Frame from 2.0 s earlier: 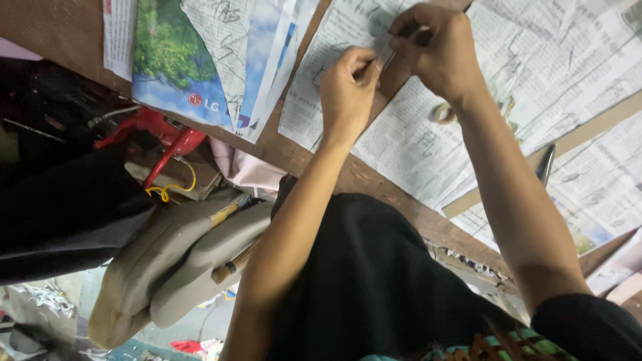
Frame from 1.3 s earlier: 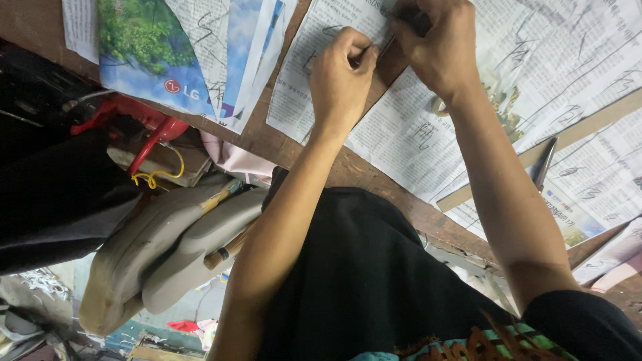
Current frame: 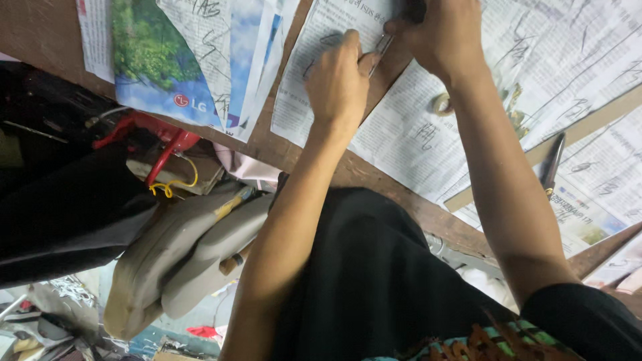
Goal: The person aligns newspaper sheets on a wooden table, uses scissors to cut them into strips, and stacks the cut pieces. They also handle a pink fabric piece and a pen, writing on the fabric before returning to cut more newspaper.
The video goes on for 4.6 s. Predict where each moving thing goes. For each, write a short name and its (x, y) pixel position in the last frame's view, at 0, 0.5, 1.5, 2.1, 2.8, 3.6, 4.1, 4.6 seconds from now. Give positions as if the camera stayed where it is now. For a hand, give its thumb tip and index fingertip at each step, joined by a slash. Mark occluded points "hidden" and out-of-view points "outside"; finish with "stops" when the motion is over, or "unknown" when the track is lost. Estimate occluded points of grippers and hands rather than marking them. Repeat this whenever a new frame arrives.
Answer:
narrow curved newspaper piece: (326, 35) (354, 23) (374, 11) (384, 57) (427, 84) outside outside outside
left hand: (376, 53)/(357, 53) (385, 58)/(365, 58) (389, 96)/(405, 56) (382, 31)/outside (449, 32)/outside outside outside outside

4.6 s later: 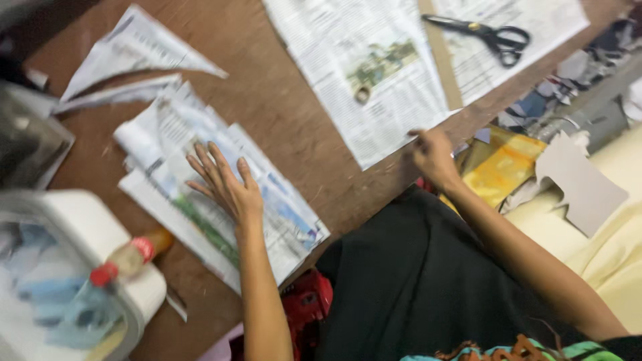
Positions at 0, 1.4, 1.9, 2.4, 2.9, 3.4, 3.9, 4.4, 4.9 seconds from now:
black scissors: (480, 31) (487, 63) (488, 122) (500, 156) (476, 156) (472, 153) (464, 134) (454, 123) (438, 103)
small tape roll: (362, 95) (366, 94) (301, 153) stops
narrow curved newspaper piece: (216, 165) (213, 194) stops
left hand: (248, 156)/(217, 140) (386, 93)/(377, 81) (403, 98)/(390, 75) (446, 93)/(431, 62) (437, 104)/(423, 72) (433, 106)/(414, 79) (431, 97)/(415, 73) (429, 99)/(412, 76) (425, 99)/(412, 76)
right hand: (413, 146)/(409, 129) (527, 75)/(511, 81) (533, 127)/(503, 141) (547, 163)/(517, 174) (515, 171)/(491, 172) (505, 168)/(486, 170) (497, 149)/(479, 152) (484, 133)/(466, 137) (471, 114)/(462, 123)

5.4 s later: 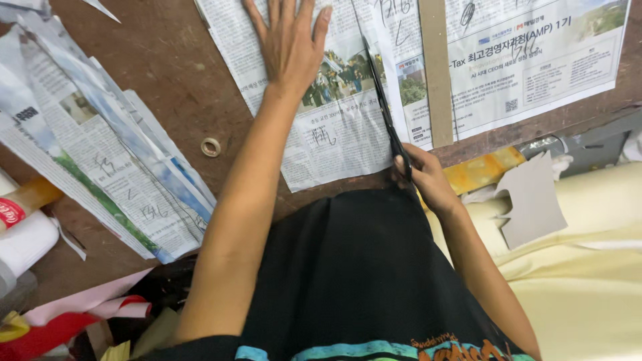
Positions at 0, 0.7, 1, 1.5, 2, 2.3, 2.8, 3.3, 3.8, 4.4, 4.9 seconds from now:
black scissors: (386, 115) (378, 83) (372, 61) (364, 27) (356, 2) outside outside outside outside outside (451, 134)
wide newspaper piece with rounded end: hidden (310, 72) (312, 65) (302, 52) (291, 38) (293, 16) (287, 5) (284, 13) (282, 12) (257, 39) (251, 66)
right hand: (395, 161)/(389, 158) (386, 126)/(380, 127) (380, 108)/(372, 105) (372, 76)/(366, 77) (364, 52)/(358, 59) (360, 45)/(355, 52) (351, 12)/(344, 20) outside outside outside/(370, 1) (459, 164)/(442, 161)

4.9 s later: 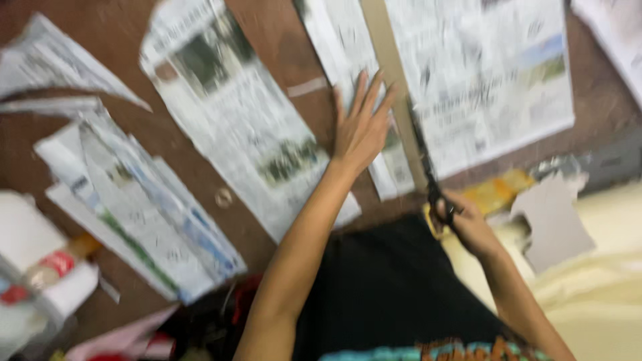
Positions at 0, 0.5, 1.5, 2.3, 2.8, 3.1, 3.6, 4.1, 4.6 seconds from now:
black scissors: (429, 175) (470, 208) (447, 211) (441, 184) (434, 164) (431, 150) (421, 126) (411, 101) (397, 66)
long straight newspaper strip: hidden hidden hidden hidden hidden hidden (372, 97) (367, 77) (360, 76)
long cardboard ruler: (391, 70) (440, 99) (412, 35) stops
left hand: (391, 114)/(391, 79) (443, 105)/(444, 65) (402, 155)/(397, 125) (402, 156)/(396, 124) (403, 156)/(396, 123) (403, 156)/(396, 122) (402, 157)/(395, 122) stops
right hand: (438, 202)/(426, 199) (482, 250)/(467, 240) (463, 251)/(450, 239) (456, 223)/(447, 219) (448, 199)/(436, 192) (446, 183)/(435, 178) (437, 160)/(426, 157) (425, 134)/(414, 132) (412, 100)/(400, 101)

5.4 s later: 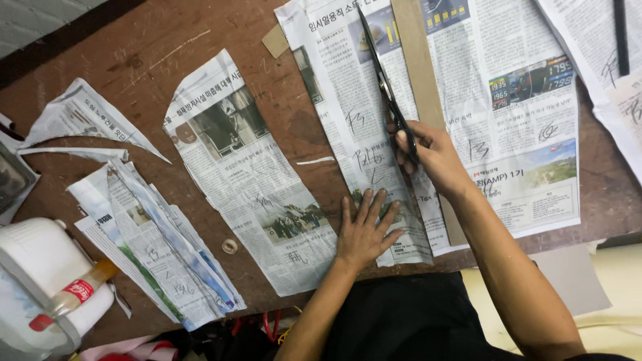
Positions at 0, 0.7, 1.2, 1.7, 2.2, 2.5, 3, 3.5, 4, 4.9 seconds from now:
black scissors: (387, 92) (376, 56) (493, 92) (502, 98) (502, 98) (502, 98) (502, 98) hidden hidden hidden
wide newspaper piece with rounded end: (253, 178) (253, 178) (253, 178) (271, 174) (291, 170) (285, 176) (219, 248) stops
long straight newspaper strip: (361, 140) (360, 141) (351, 152) (356, 162) (370, 152) (355, 231) (270, 231) (167, 254) (176, 246) (221, 226)
left hand: (402, 232)/(397, 200) (402, 232)/(397, 201) (372, 238)/(367, 216) (267, 230)/(219, 232) (265, 229)/(224, 221) (277, 226)/(270, 194) (243, 264)/(184, 253) (162, 308)/(138, 294) (170, 280)/(146, 267) (214, 261)/(186, 244)
right hand: (398, 137)/(388, 135) (387, 103)/(378, 102) (487, 135)/(501, 119) (392, 180)/(415, 151) (374, 194)/(395, 160) (356, 250)/(349, 214) (247, 248)/(237, 218) (134, 258)/(138, 245) (155, 258)/(162, 242) (219, 227)/(237, 202)

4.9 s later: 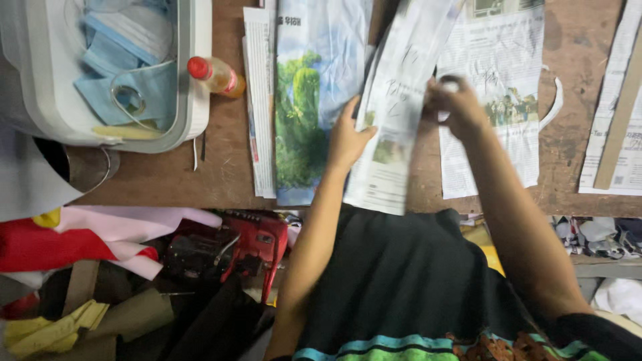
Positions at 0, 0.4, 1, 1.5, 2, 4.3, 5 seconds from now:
long straight newspaper strip: (399, 95) (380, 90) (318, 94) (314, 93) (315, 83) hidden hidden
small pointed newspaper piece: hidden hidden (398, 89) (411, 82) (351, 101) hidden hidden
folded newspaper with tree and sky ad: (311, 100) (311, 100) (311, 100) (311, 100) (311, 100) (294, 86) (276, 112)
folded newspaper with blue edge stripe: (260, 105) (260, 105) (260, 105) (260, 105) (260, 105) (260, 105) (368, 105)
left hand: (378, 127)/(363, 93) (354, 119)/(337, 76) (298, 138)/(262, 109) (307, 132)/(267, 113) (305, 118)/(297, 114) (277, 112)/(273, 113) (250, 150)/(234, 133)
right hand: (430, 82)/(441, 73) (410, 92)/(413, 87) (391, 118)/(417, 104) (419, 100)/(424, 83) (360, 124)/(359, 100) outside (410, 127)/(409, 108)

